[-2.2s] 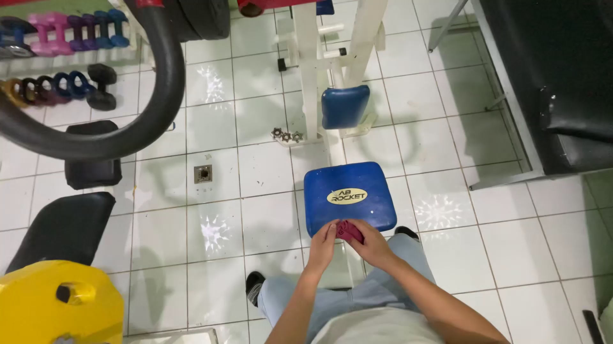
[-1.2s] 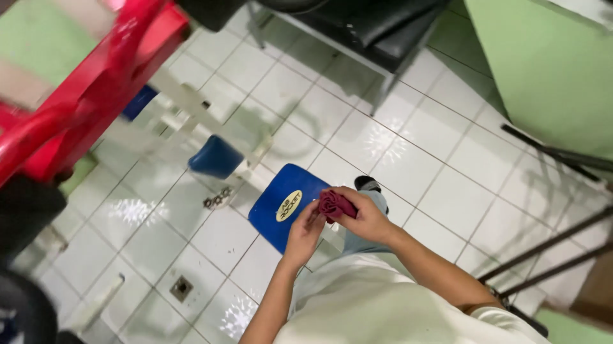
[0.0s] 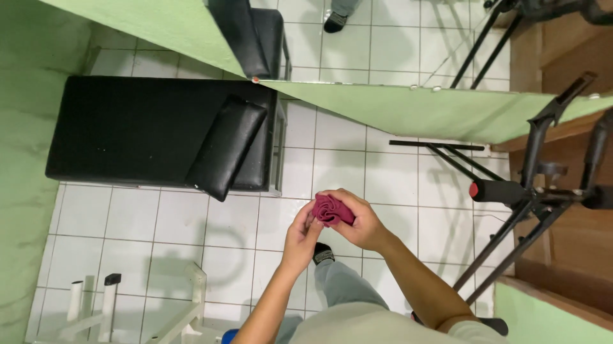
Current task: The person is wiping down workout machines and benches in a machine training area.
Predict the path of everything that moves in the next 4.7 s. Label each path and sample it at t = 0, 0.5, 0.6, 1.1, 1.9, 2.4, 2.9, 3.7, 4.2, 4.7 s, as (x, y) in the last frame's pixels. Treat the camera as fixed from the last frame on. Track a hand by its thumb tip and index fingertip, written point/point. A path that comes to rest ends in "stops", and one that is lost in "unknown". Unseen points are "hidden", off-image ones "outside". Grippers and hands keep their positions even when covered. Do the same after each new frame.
magenta cleaning cloth: (330, 210) (388, 214) (398, 214) (431, 161) (390, 105) (282, 110) (200, 113) (202, 131) (217, 146) (183, 155)
small black rectangular cushion: (227, 148) (227, 148) (227, 148) (227, 148) (227, 148) (227, 148) (227, 148) (231, 142) (247, 137) (219, 144)
left hand: (323, 219)/(321, 198) (374, 216)/(378, 197) (385, 214)/(393, 199) (414, 160)/(422, 154) (380, 113)/(376, 94) (272, 120)/(271, 104) (202, 128)/(197, 114) (221, 166)/(215, 175) (232, 175)/(234, 186) (210, 170)/(204, 180)
right hand: (322, 219)/(318, 194) (381, 220)/(386, 194) (389, 217)/(397, 192) (418, 156)/(436, 136) (384, 119)/(377, 88) (277, 126)/(261, 100) (192, 121)/(173, 108) (209, 130)/(191, 127) (223, 159)/(209, 152) (188, 164)/(171, 157)

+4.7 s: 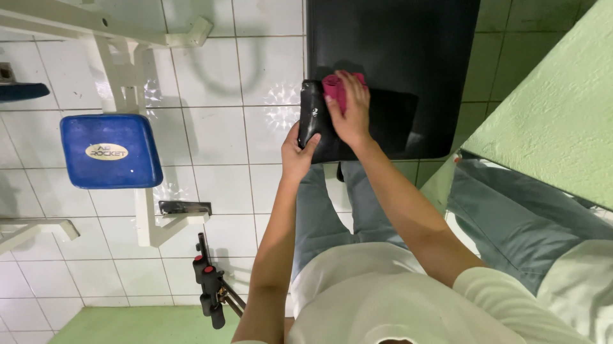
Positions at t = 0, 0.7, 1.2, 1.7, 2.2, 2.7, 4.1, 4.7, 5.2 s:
magenta cleaning cloth: (340, 89) (296, 91) (364, 115) (370, 109) (370, 92) (323, 72) (243, 121) (164, 149) (163, 159)
small black rectangular cushion: (358, 120) (336, 115) (330, 115) (326, 120) (285, 113) (270, 147) (215, 183) (162, 167) (160, 159)
left hand: (319, 134)/(306, 118) (287, 134)/(283, 117) (296, 127)/(274, 112) (290, 152)/(272, 130) (240, 175)/(230, 158) (228, 200)/(214, 180) (204, 268)/(203, 264) (151, 225)/(151, 223) (153, 214)/(147, 221)
right hand: (326, 98)/(335, 72) (291, 109)/(277, 92) (354, 117)/(366, 100) (368, 103)/(380, 89) (364, 94)/(381, 78) (320, 83)/(321, 59) (229, 121)/(236, 114) (156, 157)/(166, 139) (172, 168)/(157, 160)

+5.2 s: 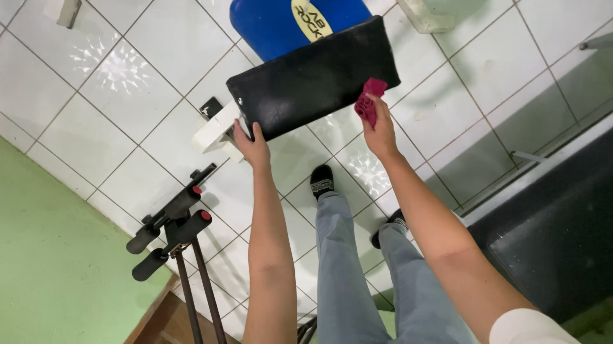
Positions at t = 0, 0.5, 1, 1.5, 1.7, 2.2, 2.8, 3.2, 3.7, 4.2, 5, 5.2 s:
magenta cleaning cloth: (370, 100) (470, 189) (592, 239) outside outside outside outside outside outside outside outside outside
small black rectangular cushion: (314, 78) (288, 48) stops
left hand: (256, 122)/(235, 119) (442, 187)/(436, 167) (540, 231)/(543, 212) (585, 211)/(591, 198) outside outside outside outside outside outside outside outside
right hand: (361, 116)/(365, 94) (460, 189)/(482, 169) (577, 239)/(611, 229) outside outside outside outside outside outside outside outside outside

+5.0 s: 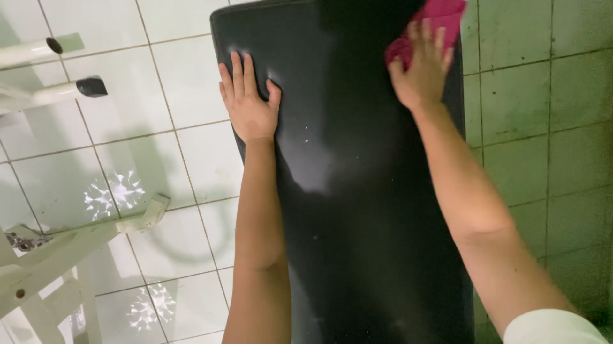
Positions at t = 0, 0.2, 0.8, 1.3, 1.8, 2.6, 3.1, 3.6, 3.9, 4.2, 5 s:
magenta cleaning cloth: (427, 32) (343, 54) (251, 104) (333, 94) (441, 90) (404, 128) (281, 155) (281, 184) (345, 165) (439, 160) (356, 197)
left hand: (268, 83)/(247, 56) (266, 83)/(249, 59) (258, 143)/(233, 125) (283, 140)/(263, 119) (279, 139)/(260, 119) (324, 194)/(316, 171) (263, 239)/(252, 220) (296, 232)/(269, 217) (312, 225)/(288, 208) (315, 220)/(287, 206) (296, 260)/(280, 244)
right hand: (397, 61)/(413, 23) (321, 86)/(326, 45) (253, 146)/(238, 121) (317, 128)/(318, 94) (415, 111)/(430, 81) (377, 152)/(400, 125) (271, 191)/(265, 162) (287, 220)/(267, 195) (334, 200)/(334, 171) (416, 184)/(429, 160) (334, 221)/(343, 198)

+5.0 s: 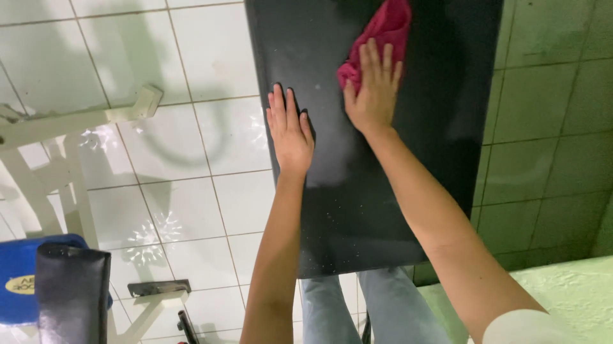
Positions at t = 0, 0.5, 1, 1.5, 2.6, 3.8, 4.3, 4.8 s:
magenta cleaning cloth: (378, 46) (279, 80) (367, 99) (483, 120) (286, 167) (447, 181) (462, 205) (369, 213)
left hand: (304, 115)/(288, 91) (279, 157)/(267, 142) (337, 164)/(322, 144) (377, 174)/(376, 151) (284, 232)/(273, 213) (379, 225)/(389, 200) (380, 237)/(389, 217) (324, 252)/(322, 235)
right hand: (349, 81)/(364, 46) (270, 125)/(266, 89) (351, 140)/(352, 107) (434, 146)/(456, 121) (278, 205)/(274, 178) (421, 204)/(437, 181) (434, 212)/(459, 199) (350, 237)/(357, 218)

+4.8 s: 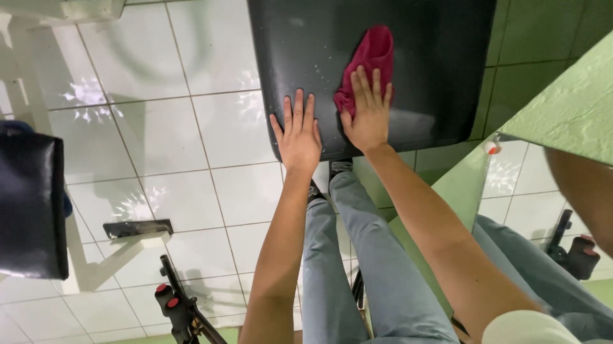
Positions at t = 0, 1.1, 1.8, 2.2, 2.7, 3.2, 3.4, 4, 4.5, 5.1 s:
magenta cleaning cloth: (367, 69) (359, 127) (421, 122) (396, 140) (294, 137) (277, 221) (272, 274) outside outside outside
left hand: (315, 121)/(312, 96) (345, 170)/(339, 143) (372, 159)/(380, 132) (316, 167)/(311, 141) (286, 185)/(270, 166) (270, 237)/(254, 224) (264, 284)/(250, 267) outside outside outside
right hand: (344, 109)/(353, 72) (354, 166)/(347, 137) (381, 138)/(412, 119) (369, 137)/(402, 135) (289, 172)/(277, 147) (274, 230)/(272, 207) (263, 286)/(265, 262) outside outside outside

